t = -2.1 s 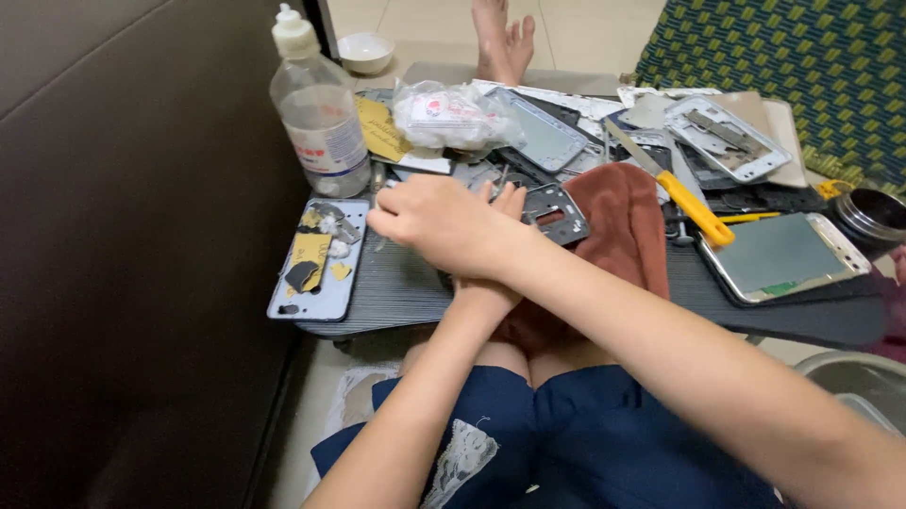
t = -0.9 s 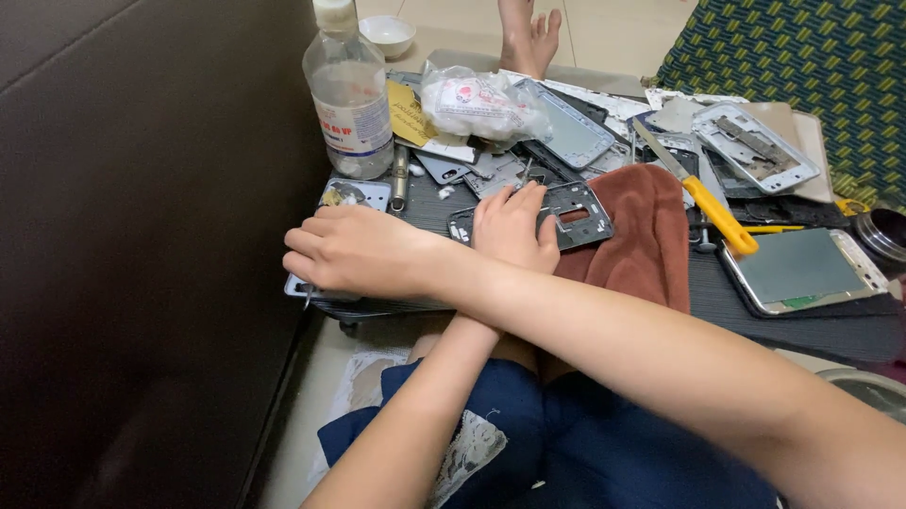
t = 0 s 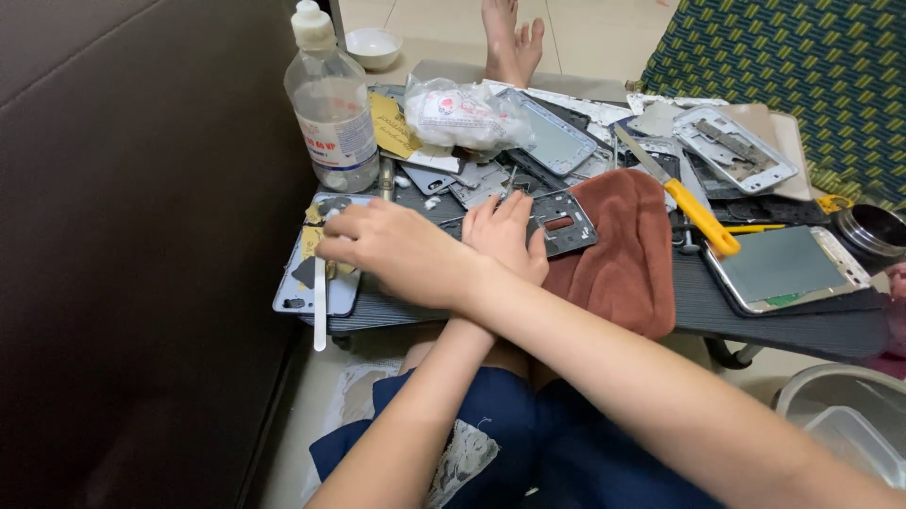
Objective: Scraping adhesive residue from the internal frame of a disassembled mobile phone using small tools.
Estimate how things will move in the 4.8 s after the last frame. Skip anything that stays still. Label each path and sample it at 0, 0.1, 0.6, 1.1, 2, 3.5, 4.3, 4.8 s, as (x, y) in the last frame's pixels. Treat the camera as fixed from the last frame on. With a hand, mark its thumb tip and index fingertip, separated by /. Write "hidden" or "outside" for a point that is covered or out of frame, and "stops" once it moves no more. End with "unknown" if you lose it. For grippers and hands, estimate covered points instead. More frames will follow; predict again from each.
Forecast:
yellow-handled knife: (679, 194) (679, 194) (679, 194) (679, 194) (718, 187) (708, 177) (751, 199) (751, 199)
small silver screwdriver: (688, 236) (688, 236) (688, 236) (688, 236) (688, 236) (688, 236) (697, 139) (577, 192)
left hand: (541, 235)/(529, 202) (541, 234)/(526, 202) (522, 214)/(520, 197) (491, 199)/(483, 188) (554, 261)/(531, 192) (546, 259)/(518, 198) (547, 263)/(515, 206) (547, 248)/(517, 197)
right hand: (360, 242)/(326, 249) (381, 228)/(349, 234) (530, 189)/(520, 182) (669, 214)/(661, 205) (731, 234)/(737, 207) (671, 209)/(711, 191) (679, 151)/(685, 148) (562, 191)/(562, 193)

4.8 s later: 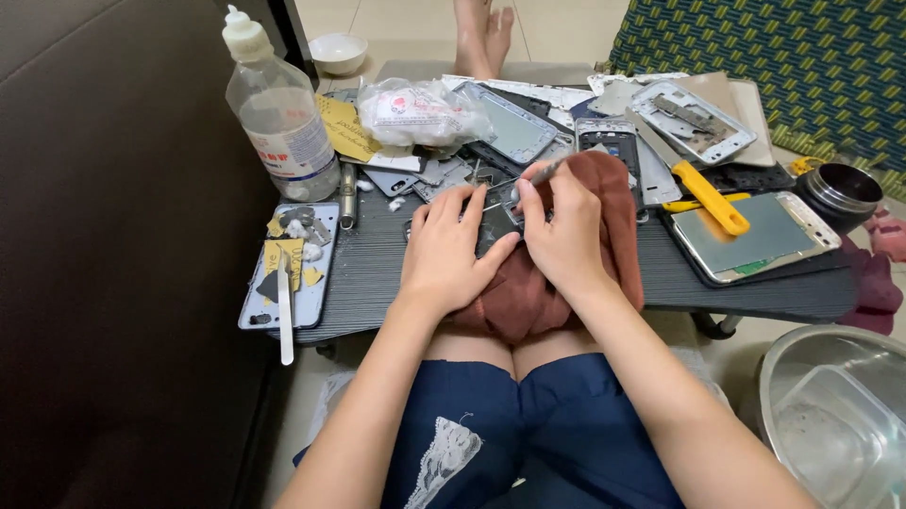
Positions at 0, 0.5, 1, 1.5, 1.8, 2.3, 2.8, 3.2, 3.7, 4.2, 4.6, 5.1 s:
small silver screwdriver: (538, 180) (540, 203) (530, 208) (535, 193) (534, 195) (531, 200) (529, 202) (528, 207) (533, 206) stops
right hand: (522, 180)/(523, 182) (518, 184)/(515, 190) (506, 195)/(505, 199) (512, 183)/(510, 193) (511, 186)/(509, 190) (510, 190)/(507, 193) (506, 193)/(505, 200) (501, 196)/(498, 198) (502, 197)/(501, 193) (506, 192)/(507, 189) stops

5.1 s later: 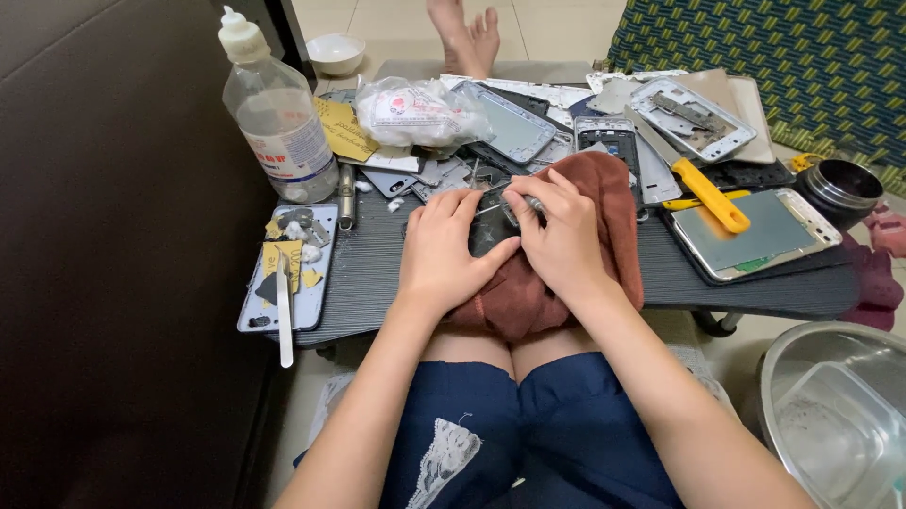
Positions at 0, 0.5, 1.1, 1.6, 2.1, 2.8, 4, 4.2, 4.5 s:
small silver screwdriver: (535, 205) (532, 208) (539, 224) (529, 207) (536, 205) (534, 206) (531, 211) (535, 206) (536, 206)
right hand: (507, 191)/(509, 193) (505, 193)/(503, 194) (507, 191)/(497, 177) (502, 199)/(505, 193) (508, 194)/(510, 193) (508, 193)/(509, 194) (506, 196)/(504, 204) (511, 194)/(509, 199) (511, 191)/(509, 195)

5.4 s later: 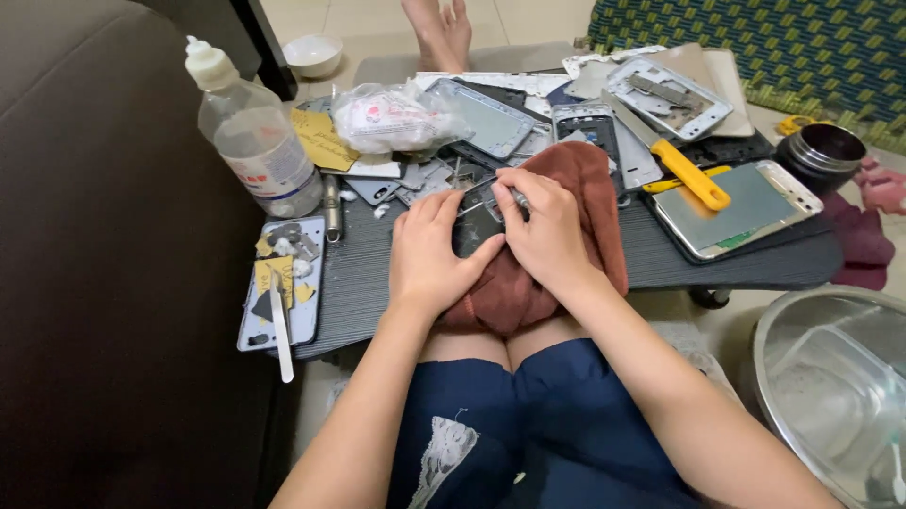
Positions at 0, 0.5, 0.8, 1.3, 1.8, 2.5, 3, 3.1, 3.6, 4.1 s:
left hand: (502, 242)/(465, 195) (503, 242)/(466, 194) (503, 242)/(465, 196) (503, 241)/(464, 194) (506, 241)/(467, 195) (504, 239)/(467, 194) (502, 241)/(469, 196) (499, 243)/(468, 192) (387, 286)/(396, 236) (433, 269)/(448, 215)
right hand: (498, 186)/(497, 189) (501, 180)/(503, 185) (505, 176)/(510, 182) (504, 178)/(515, 181) (495, 182)/(500, 192) (500, 181)/(503, 187) (499, 184)/(495, 189) stops

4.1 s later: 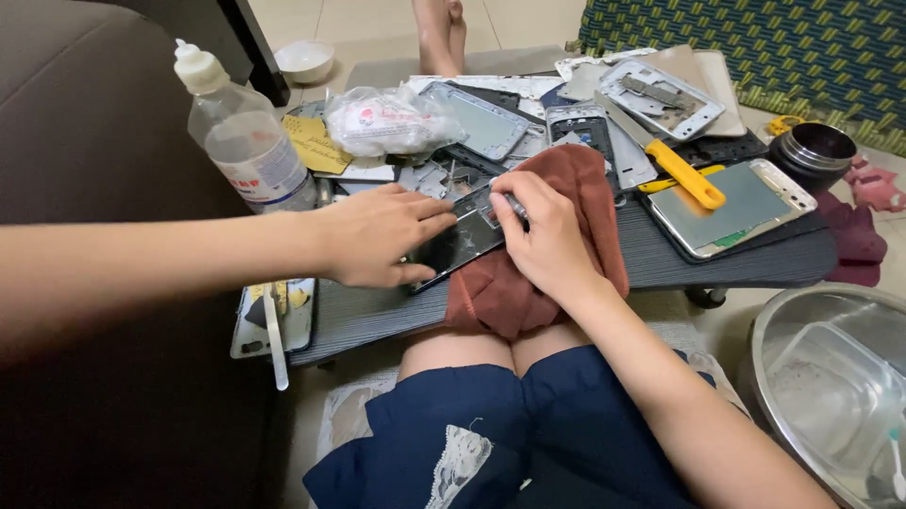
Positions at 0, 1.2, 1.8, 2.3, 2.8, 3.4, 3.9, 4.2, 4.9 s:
small silver screwdriver: (515, 205) (524, 188) (520, 193) (523, 191) (527, 193) (595, 167) (654, 176) (642, 181) (643, 173)
left hand: (429, 272)/(443, 217) (445, 285)/(444, 222) (444, 289)/(431, 238) (444, 290)/(430, 239) (443, 290)/(432, 241) (539, 269)/(529, 240) (691, 367)/(664, 359) (723, 410)/(690, 376) (686, 329)/(669, 337)
right hand: (494, 193)/(491, 190) (504, 180)/(504, 177) (500, 184)/(498, 193) (500, 184)/(494, 189) (504, 182)/(496, 191) (593, 156)/(571, 163) (657, 157)/(640, 170) (648, 161)/(631, 172) (647, 155)/(630, 168)

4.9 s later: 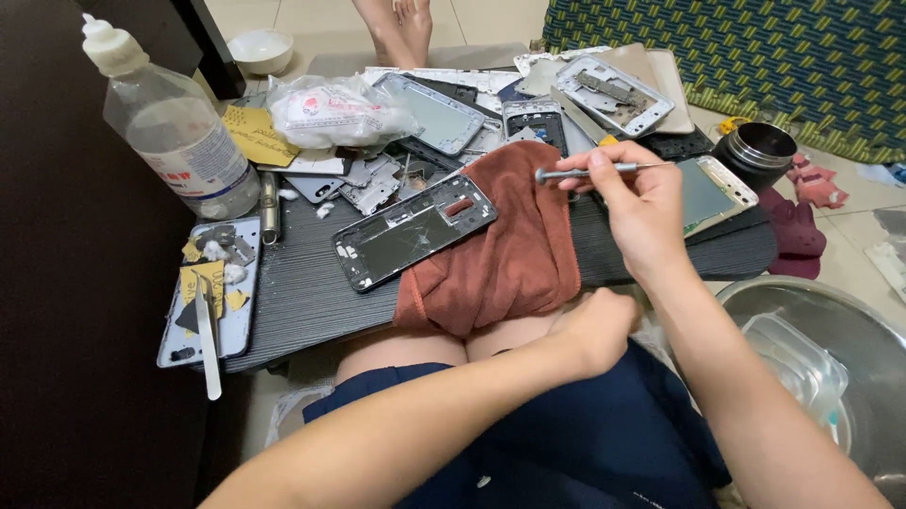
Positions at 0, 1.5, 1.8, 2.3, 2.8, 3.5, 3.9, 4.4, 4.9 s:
small silver screwdriver: (589, 171) (470, 185) (470, 186) (472, 193) (472, 191) (447, 206) (436, 211) (440, 217) (440, 222)
left hand: (635, 326)/(620, 334) (463, 243)/(411, 194) stops
right hand: (593, 153)/(576, 166) (452, 174)/(451, 185) (448, 179)/(437, 191) (452, 180)/(433, 195) (453, 176)/(430, 193) (451, 183)/(429, 191) (448, 194)/(427, 196) (447, 206)/(437, 213) (444, 207)/(437, 220)

